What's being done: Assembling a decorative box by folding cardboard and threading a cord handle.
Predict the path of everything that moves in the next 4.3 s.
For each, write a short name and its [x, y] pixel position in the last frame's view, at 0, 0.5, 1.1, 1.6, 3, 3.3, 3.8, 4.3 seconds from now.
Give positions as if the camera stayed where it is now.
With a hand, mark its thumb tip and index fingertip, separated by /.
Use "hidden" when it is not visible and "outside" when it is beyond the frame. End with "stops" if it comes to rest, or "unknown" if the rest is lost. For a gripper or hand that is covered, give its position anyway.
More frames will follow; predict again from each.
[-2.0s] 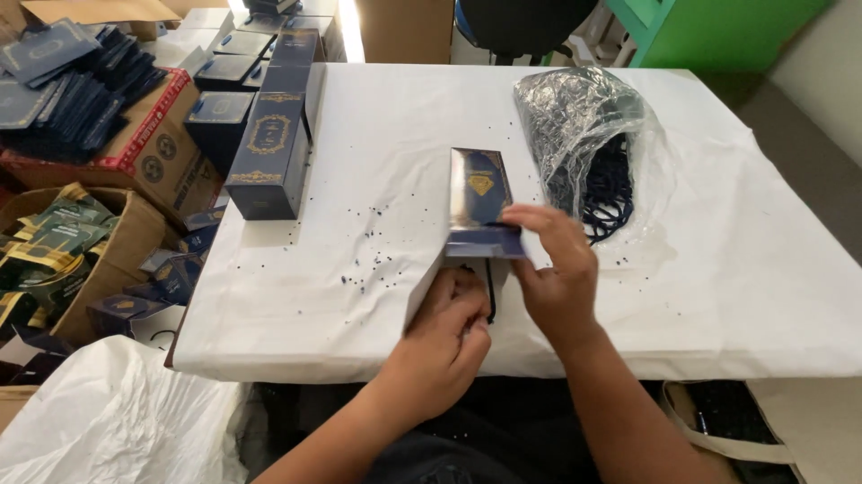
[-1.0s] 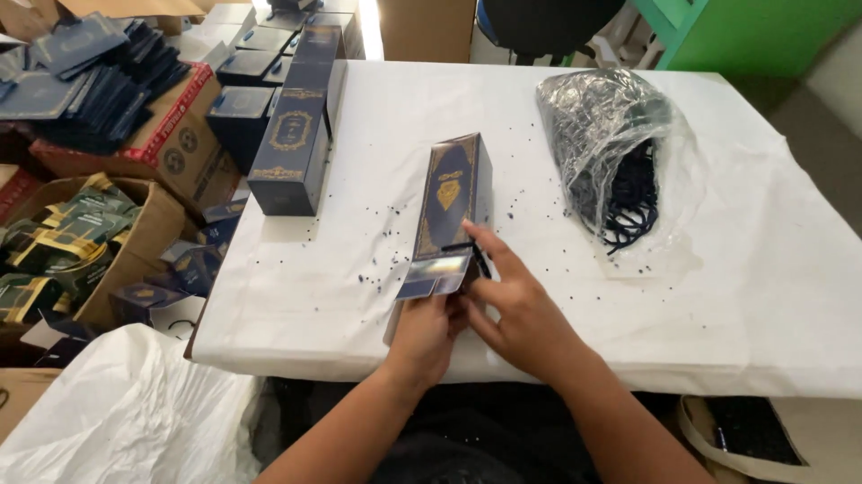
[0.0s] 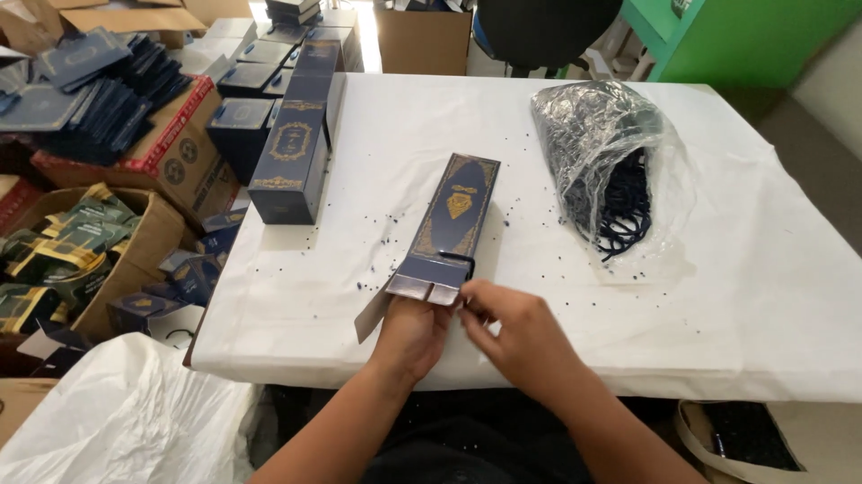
navy box with gold ornament: [455, 221] [464, 220] [470, 214] [469, 207] [483, 210] stops
dark cord handle: [469, 262] [471, 266] [482, 259] [485, 248] [498, 254] [485, 245] [491, 247] [495, 250]
left hand: [434, 278]/[438, 255] [442, 267]/[461, 256] [458, 279]/[459, 278] [459, 268]/[457, 260] [475, 276]/[474, 278] [469, 270]/[462, 267] [469, 270]/[467, 273] [471, 270]/[469, 276]
right hand: [457, 313]/[455, 308] [453, 296]/[441, 291] [472, 285]/[471, 275] [473, 274]/[464, 265] [482, 266]/[483, 266] [472, 267]/[477, 274] [483, 265]/[480, 264] [482, 267]/[479, 265]

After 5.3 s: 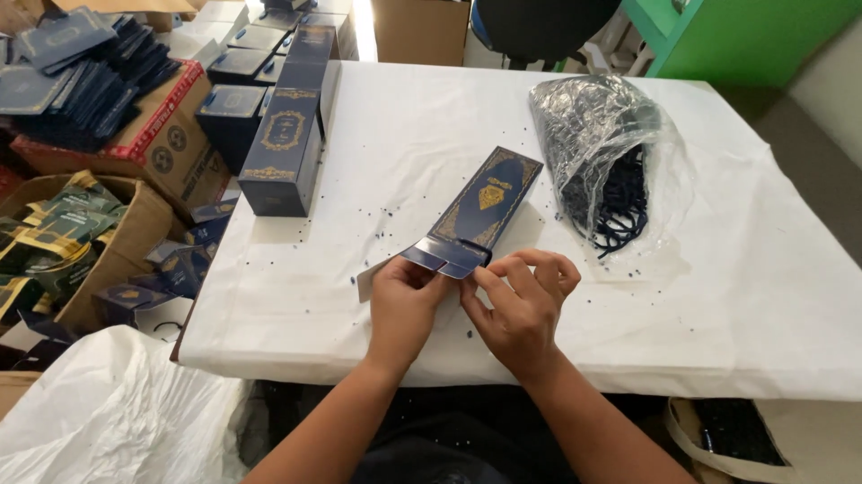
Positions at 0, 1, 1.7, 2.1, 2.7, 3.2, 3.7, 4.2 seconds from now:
dark cord handle: [482, 251] [481, 244] [477, 234] [472, 241] [463, 249] [470, 250] [491, 252] [495, 251]
left hand: [462, 267]/[451, 273] [463, 263]/[460, 259] [469, 265]/[469, 271] [454, 263]/[454, 264] [452, 272]/[447, 272] [453, 288]/[439, 270] [483, 277]/[466, 268] [473, 278]/[465, 270]
right hand: [466, 270]/[471, 273] [471, 266]/[472, 271] [471, 267]/[474, 271] [468, 269]/[470, 272] [463, 271]/[456, 265] [462, 272]/[447, 265] [467, 268]/[472, 275] [468, 269]/[474, 275]

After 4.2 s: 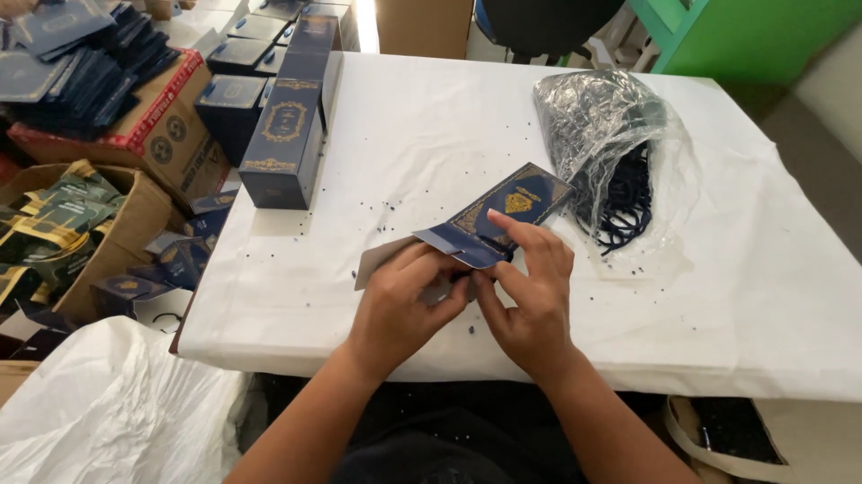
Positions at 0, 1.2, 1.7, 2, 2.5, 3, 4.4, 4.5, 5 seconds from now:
navy box with gold ornament: [504, 215] [510, 220] [517, 222] [528, 226] [531, 226] [534, 226] [536, 234] [536, 234] [540, 243]
dark cord handle: [501, 249] [498, 255] [501, 251] [498, 254] [501, 251] [500, 251] [486, 261] [486, 265] [474, 274]
left hand: [478, 276]/[470, 267] [464, 282]/[462, 271] [453, 276]/[454, 267] [457, 283]/[455, 273] [452, 266]/[456, 267] [468, 283]/[467, 269] [456, 299]/[450, 293] [456, 299]/[446, 297] [456, 306]/[436, 310]
right hand: [473, 267]/[478, 273] [468, 273]/[469, 278] [474, 271]/[479, 275] [470, 278]/[471, 279] [478, 277]/[478, 283] [471, 279]/[470, 281] [454, 293]/[460, 292] [454, 293]/[461, 299] [444, 302]/[450, 301]

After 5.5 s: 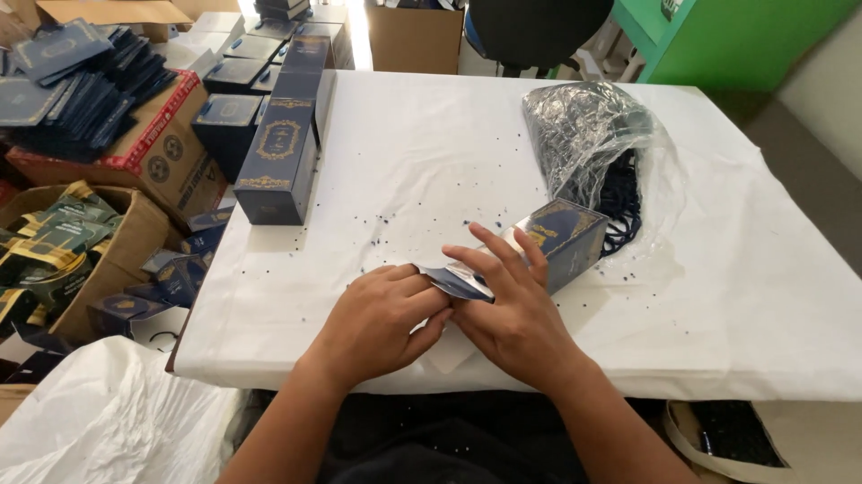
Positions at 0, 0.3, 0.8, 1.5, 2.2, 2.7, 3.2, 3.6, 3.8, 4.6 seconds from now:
navy box with gold ornament: [536, 251] [539, 252] [516, 263] [510, 266] [458, 193] [218, 113] [80, 211] [155, 288] stops
dark cord handle: [469, 278] [472, 279] [470, 293] [469, 310] hidden hidden hidden hidden [168, 296] [168, 296]
left hand: [451, 309]/[435, 315] [450, 313]/[432, 320] [435, 333]/[393, 329] [468, 322]/[443, 258] [484, 336]/[463, 253] [258, 202]/[166, 177] outside [191, 344]/[190, 320] [184, 415]/[173, 370] outside
right hand: [443, 307]/[446, 309] [442, 310]/[451, 314] [414, 344]/[431, 326] [534, 273]/[566, 189] [478, 327]/[530, 209] [442, 306]/[452, 245] [444, 311]/[442, 273] [442, 312]/[441, 272] [433, 314]/[436, 272] [445, 313]/[447, 273]

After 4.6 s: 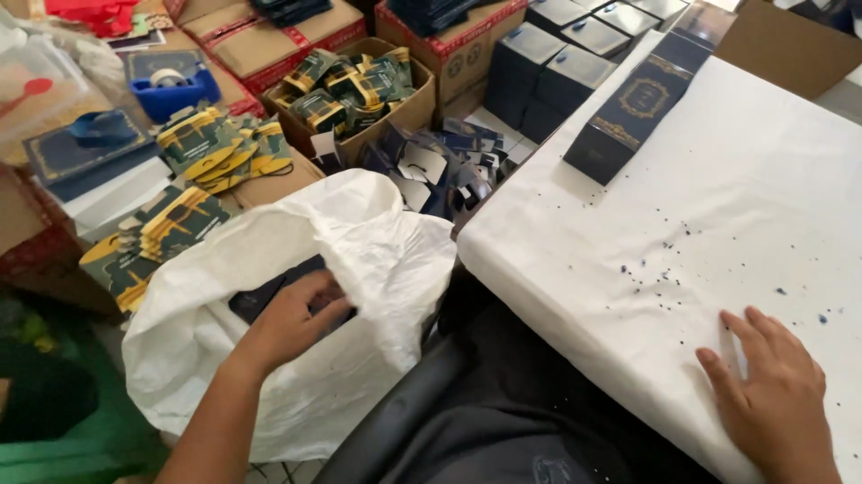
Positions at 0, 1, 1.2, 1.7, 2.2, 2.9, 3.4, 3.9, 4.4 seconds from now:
navy box with gold ornament: [630, 113] [636, 107] [641, 109] [492, 193] [827, 137] outside stops
left hand: [344, 303]/[342, 297] [619, 168]/[626, 103] [622, 168]/[629, 109] [410, 166]/[429, 162] outside [808, 170]/[795, 161] [768, 150]/[784, 162] [787, 154]/[794, 174] [826, 315]/[785, 295]
right hand: [707, 351]/[726, 316] [717, 60]/[722, 59] [726, 19]/[727, 28] outside [846, 185]/outside outside outside outside outside

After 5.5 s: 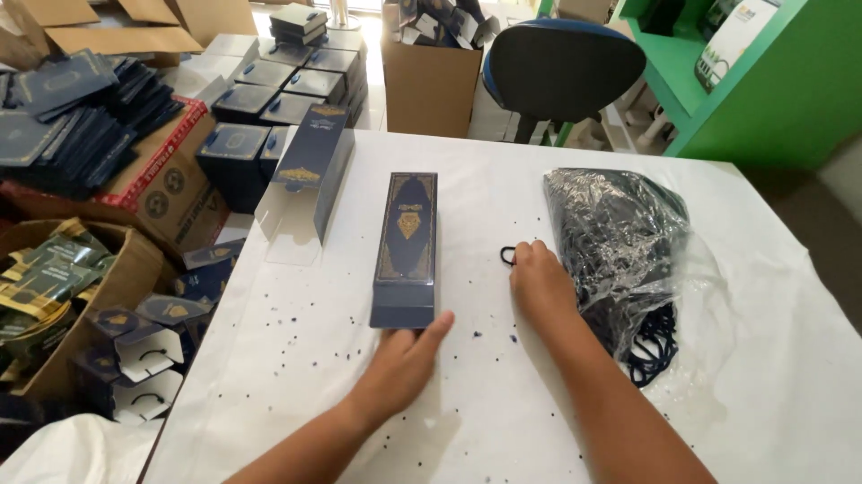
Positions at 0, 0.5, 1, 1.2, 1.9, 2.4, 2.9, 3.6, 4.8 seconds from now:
navy box with gold ornament: [408, 239] [418, 233] [447, 241] [456, 243] [464, 237] [471, 238] [452, 241] [434, 236] [441, 247]
dark cord handle: [508, 254] [486, 270] [526, 302] [523, 300] [522, 295] [524, 296] [484, 304] [488, 282] [502, 310]
left hand: [448, 312]/[448, 329] [432, 291]/[406, 254] [429, 299]/[435, 303] [437, 306]/[447, 301] [448, 312]/[459, 301] [449, 316]/[457, 306] [432, 302]/[431, 289] [443, 298]/[437, 288] [442, 321]/[427, 291]
right hand: [525, 268]/[523, 273] [497, 273]/[491, 276] [462, 293]/[471, 298] [460, 296]/[473, 304] [466, 297]/[481, 304] [467, 299]/[480, 309] [492, 278]/[493, 289] [492, 293]/[498, 295] [476, 298]/[467, 296]

